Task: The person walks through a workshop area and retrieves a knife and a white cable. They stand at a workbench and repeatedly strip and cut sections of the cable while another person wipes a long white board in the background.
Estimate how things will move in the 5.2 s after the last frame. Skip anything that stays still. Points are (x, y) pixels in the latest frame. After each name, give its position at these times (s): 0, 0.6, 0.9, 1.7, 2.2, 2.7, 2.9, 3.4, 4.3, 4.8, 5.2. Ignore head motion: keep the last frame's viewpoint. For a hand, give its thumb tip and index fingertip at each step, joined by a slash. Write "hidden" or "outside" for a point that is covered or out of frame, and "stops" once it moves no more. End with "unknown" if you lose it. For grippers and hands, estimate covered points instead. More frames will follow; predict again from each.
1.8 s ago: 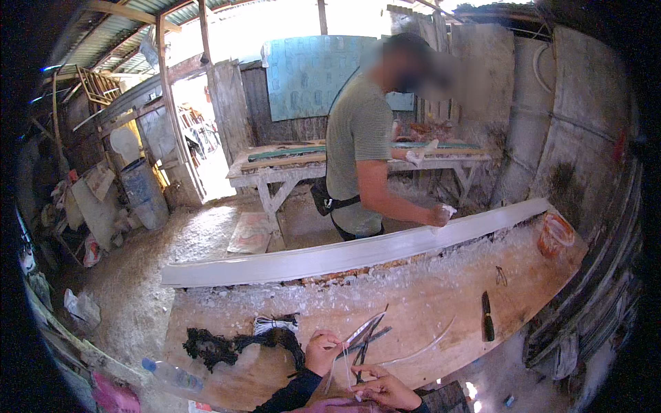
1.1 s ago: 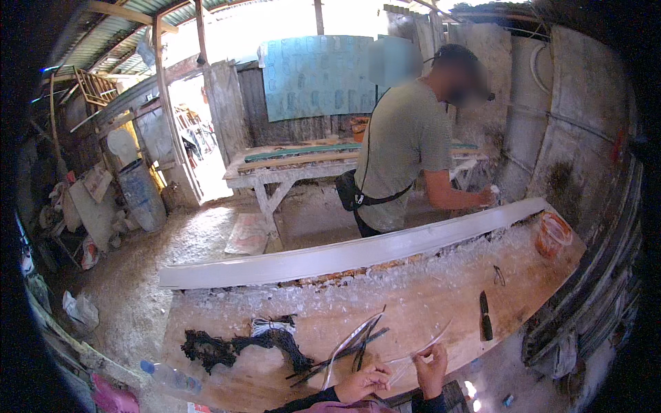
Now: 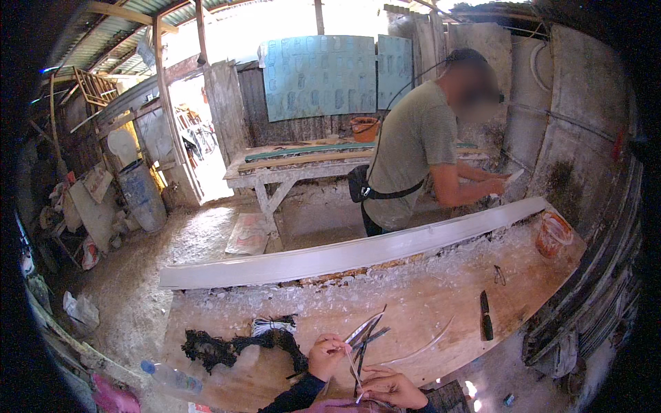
thin white folded cable strand: (354, 373) (403, 367) (395, 357) (366, 355) (397, 365) (380, 354) (362, 353) (357, 360) (412, 327) stops
translucent white cable wrapping strip: (426, 348) (426, 348) (426, 348) (426, 348) (426, 348) (426, 348) (426, 348) (426, 348) (394, 348) (383, 363) (386, 355)
left hand: (348, 350)/(346, 348) (386, 395)/(386, 393) (375, 382)/(376, 381) (352, 342)/(351, 338) (389, 389)/(392, 389) (358, 354)/(360, 353) (340, 333)/(339, 336) (345, 340)/(345, 340) (367, 372)/(370, 359) (361, 368)/(373, 357) (332, 351)/(339, 348)
right hand: (370, 399)/(363, 392) (411, 349)/(414, 346) (400, 357)/(403, 353) (380, 381)/(379, 377) (405, 346)/(409, 345) (401, 361)/(401, 362) (377, 372)/(379, 371) (371, 383)/(371, 383) (414, 359)/(414, 354) (388, 372)/(386, 370) (426, 369)/(421, 377)

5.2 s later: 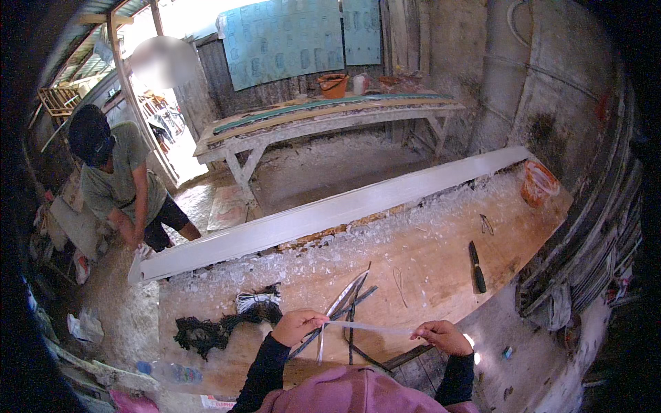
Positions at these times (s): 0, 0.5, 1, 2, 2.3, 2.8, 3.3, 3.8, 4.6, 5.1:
translucent white cable wrapping strip: (370, 327) (380, 323) (364, 319) (339, 292) (335, 298) (337, 308) (325, 320) (346, 306) (337, 307) (330, 309)
left hand: (320, 322)/(326, 318) (320, 328)/(322, 326) (299, 318)/(299, 316) (352, 322)/(353, 324) (353, 323)/(353, 324) (350, 326)/(352, 326) (296, 301)/(289, 295) (355, 332)/(360, 331) (345, 324)/(346, 326) (356, 332)/(357, 333)
right hand: (420, 332)/(416, 340) (444, 307)/(442, 308) (436, 316)/(431, 312) (371, 324)/(368, 325) (364, 330)/(360, 330) (361, 333)/(359, 331) (357, 340)/(355, 340) (363, 333)/(363, 333) (360, 341)/(356, 330) (367, 331)/(367, 328)

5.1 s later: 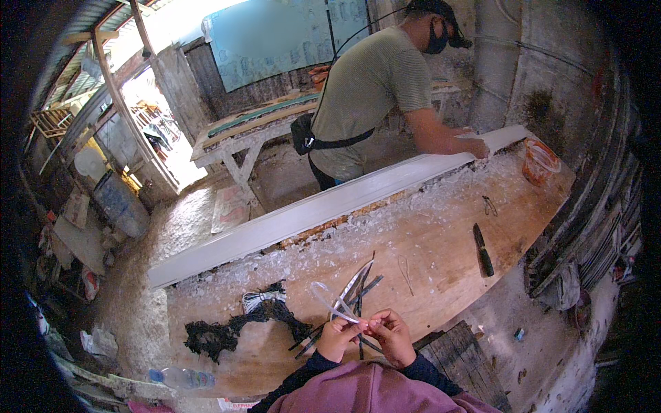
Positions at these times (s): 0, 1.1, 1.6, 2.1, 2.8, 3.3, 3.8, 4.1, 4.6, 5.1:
translucent white cable wrapping strip: (333, 304) (352, 306) (366, 307) (365, 331) (360, 325) (363, 328) (363, 330) (365, 328) (361, 329) (349, 329)
left hand: (363, 325)/(364, 325) (361, 326)/(351, 324) (357, 334)/(352, 321) (358, 330)/(358, 323) (357, 331)/(345, 310) (360, 329)/(348, 310) (358, 329)/(359, 324) (360, 331)/(360, 324) (358, 329)/(359, 327) (339, 320)/(340, 320)
right hand: (374, 322)/(374, 320) (370, 324)/(368, 324) (369, 342)/(363, 336) (373, 324)/(373, 325) (366, 328)/(364, 326) (369, 328)/(362, 328) (372, 331)/(363, 330) (371, 330)/(364, 328) (366, 331)/(370, 330) (359, 338)/(369, 334)

